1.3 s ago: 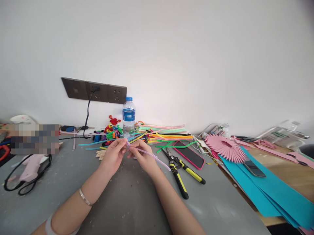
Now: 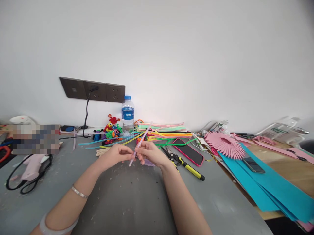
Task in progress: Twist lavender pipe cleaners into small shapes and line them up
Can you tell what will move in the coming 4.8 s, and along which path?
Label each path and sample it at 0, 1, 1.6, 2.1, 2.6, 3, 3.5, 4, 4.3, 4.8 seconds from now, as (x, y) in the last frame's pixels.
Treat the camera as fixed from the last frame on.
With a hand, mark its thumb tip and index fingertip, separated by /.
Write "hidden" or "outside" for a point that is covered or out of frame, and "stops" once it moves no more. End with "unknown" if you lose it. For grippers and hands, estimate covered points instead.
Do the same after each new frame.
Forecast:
lavender pipe cleaner: (139, 145) (139, 147) (135, 147) (138, 142) (135, 141) (135, 155) (134, 154) (132, 151) (131, 151) (129, 147)
left hand: (135, 156)/(135, 159) (132, 143)/(129, 147) (127, 138)/(127, 140) (131, 142)/(129, 140) (132, 145)/(131, 146) (134, 155)/(134, 159) (136, 153)/(131, 156) (134, 148)/(128, 154) (133, 145)/(127, 151) (129, 141)/(129, 144)
right hand: (135, 150)/(137, 153) (133, 146)/(135, 147) (131, 146)/(128, 145) (135, 142)/(134, 143) (139, 139)/(137, 141) (134, 153)/(135, 156) (135, 146)/(135, 148) (135, 144)/(136, 144) (134, 145)/(134, 144) (132, 147)/(130, 148)

